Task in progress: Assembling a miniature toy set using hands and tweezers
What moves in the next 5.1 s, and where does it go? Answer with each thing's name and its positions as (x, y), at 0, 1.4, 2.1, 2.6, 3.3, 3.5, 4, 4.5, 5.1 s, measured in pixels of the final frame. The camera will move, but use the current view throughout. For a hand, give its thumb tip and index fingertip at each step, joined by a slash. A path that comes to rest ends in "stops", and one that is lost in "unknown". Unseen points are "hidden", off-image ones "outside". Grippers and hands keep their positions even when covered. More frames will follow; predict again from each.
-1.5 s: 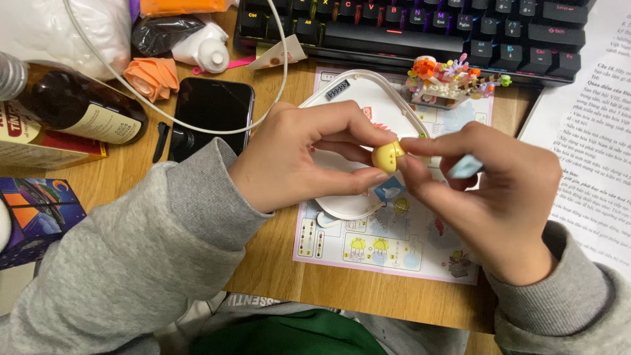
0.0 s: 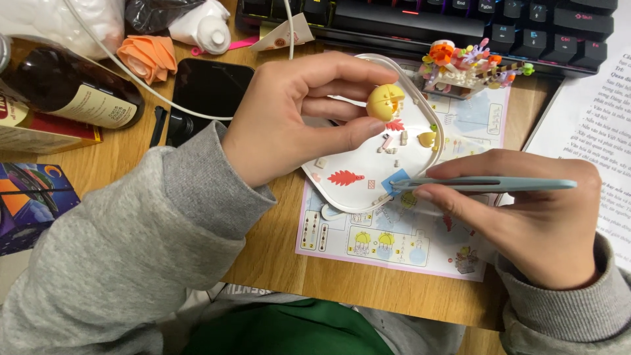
round yellow toy bud: (385, 102) (382, 99) (378, 98) (376, 97) (373, 99) (373, 101) (382, 114) (387, 122) (387, 122)
light blue tweezers: (483, 184) (479, 246) (464, 236) (458, 212) (451, 207) (450, 208) (506, 190) (490, 184) (498, 185)
left hand: (382, 128)/(394, 81) (376, 126)/(392, 79) (372, 125)/(385, 77) (372, 122)/(385, 75) (370, 123)/(384, 76) (370, 127)/(384, 79) (374, 143)/(387, 94) (377, 150)/(393, 99) (377, 153)/(390, 99)
right hand: (422, 191)/(436, 176) (436, 209)/(457, 210) (426, 217)/(431, 213) (424, 208)/(420, 203) (417, 204)/(406, 199) (416, 205)/(403, 200) (475, 181)/(482, 171) (457, 172)/(466, 162) (459, 171)/(468, 161)

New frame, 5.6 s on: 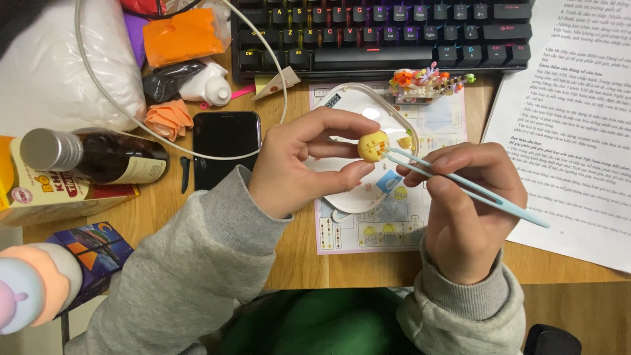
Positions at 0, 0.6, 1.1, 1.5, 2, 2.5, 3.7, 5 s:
round yellow toy bud: (373, 146) (373, 146) (374, 146) (373, 145) (369, 137) (362, 132) (374, 149) (366, 144)
light blue tweezers: (465, 185) (461, 187) (459, 186) (457, 186) (471, 181) (438, 203) (458, 190) (442, 199)
left hand: (371, 171)/(372, 130) (371, 171)/(372, 130) (371, 172)/(374, 131) (370, 172)/(371, 128) (368, 161)/(366, 122) (363, 154)/(360, 117) (370, 170)/(375, 133) (361, 150)/(364, 131)
right hand: (435, 177)/(442, 169) (432, 174)/(438, 172) (431, 174)/(434, 171) (430, 177)/(435, 171) (451, 173)/(454, 167) (413, 190)/(407, 184) (438, 181)/(436, 174) (411, 177)/(412, 172)

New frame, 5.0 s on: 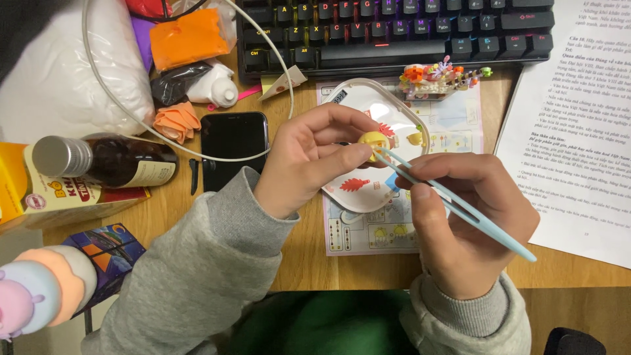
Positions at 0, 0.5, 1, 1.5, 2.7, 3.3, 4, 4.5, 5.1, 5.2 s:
round yellow toy bud: (374, 144) (374, 143) (374, 143) (374, 144) (359, 138) (362, 143) (375, 142) (383, 141) stops
light blue tweezers: (455, 202) (456, 201) (458, 201) (452, 204) (440, 240) (444, 234) (444, 216) (448, 203) (443, 200) (442, 201)
left hand: (368, 151)/(372, 130) (369, 152)/(372, 129) (369, 150)/(373, 130) (371, 152)/(371, 131) (360, 142)/(378, 124) (357, 146)/(383, 135) (375, 160)/(393, 124) (383, 160)/(392, 120) (384, 164)/(390, 121) (384, 165)/(391, 121)
right hand: (422, 179)/(423, 173) (426, 176)/(423, 171) (425, 175)/(423, 168) (419, 180)/(417, 172) (419, 219)/(425, 206) (425, 213)/(429, 202) (423, 201)/(430, 188) (430, 187)/(432, 179) (425, 184)/(428, 176) (424, 183)/(426, 176)

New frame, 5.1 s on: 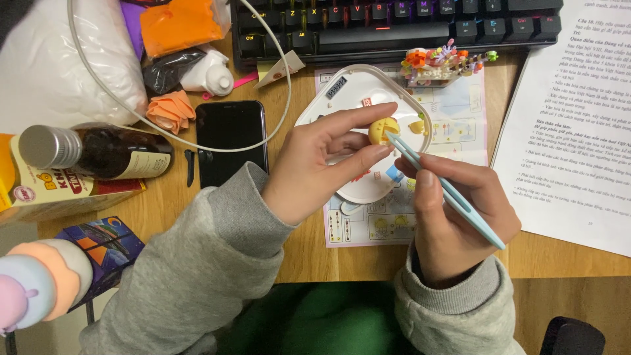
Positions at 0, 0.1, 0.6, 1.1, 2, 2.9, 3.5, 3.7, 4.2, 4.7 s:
light blue tweezers: (446, 189) (445, 190) (444, 190) (447, 188) (454, 189) (454, 183) (457, 180) (461, 187) (457, 193) (460, 192)
right hand: (427, 173)/(430, 165) (426, 171)/(428, 165) (426, 172)/(429, 164) (430, 174)/(432, 166) (436, 175)/(439, 166) (440, 174)/(438, 164) (446, 168)/(440, 158) (449, 171)/(440, 163) (436, 171)/(431, 164) (437, 175)/(435, 166)

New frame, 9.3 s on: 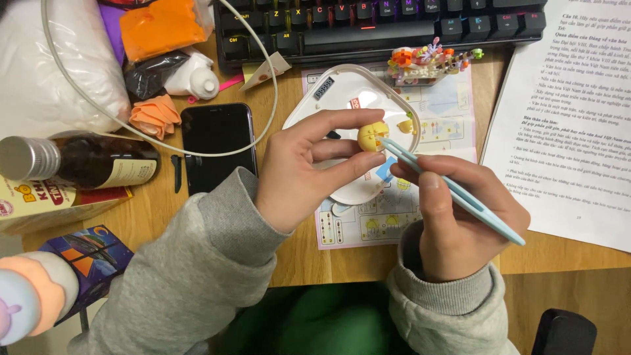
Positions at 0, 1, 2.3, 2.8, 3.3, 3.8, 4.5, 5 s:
round yellow toy bud: (373, 136) (378, 150) (362, 120) (320, 85) (321, 89) (354, 114) (359, 117) (362, 122)
light blue tweezers: (452, 188) (490, 164) (475, 133) (468, 120) (460, 104) stops
small yellow petal piece: (405, 126) (405, 126) (405, 126) (405, 126) (394, 124) (381, 122) (391, 118) (378, 128)
left hand: (380, 162)/(380, 115) (381, 176)/(384, 131) (367, 147)/(361, 93) (331, 107)/(322, 65) (320, 109)/(322, 64) (350, 137)/(357, 93) (354, 138)/(363, 99) (355, 141)/(366, 98)
right hand: (427, 169)/(423, 163) (465, 143)/(475, 129) (466, 149)/(463, 117) (404, 141)/(402, 119) (409, 138)/(416, 132) (392, 130)/(395, 106) (394, 126)/(402, 113) (393, 132)/(391, 122)

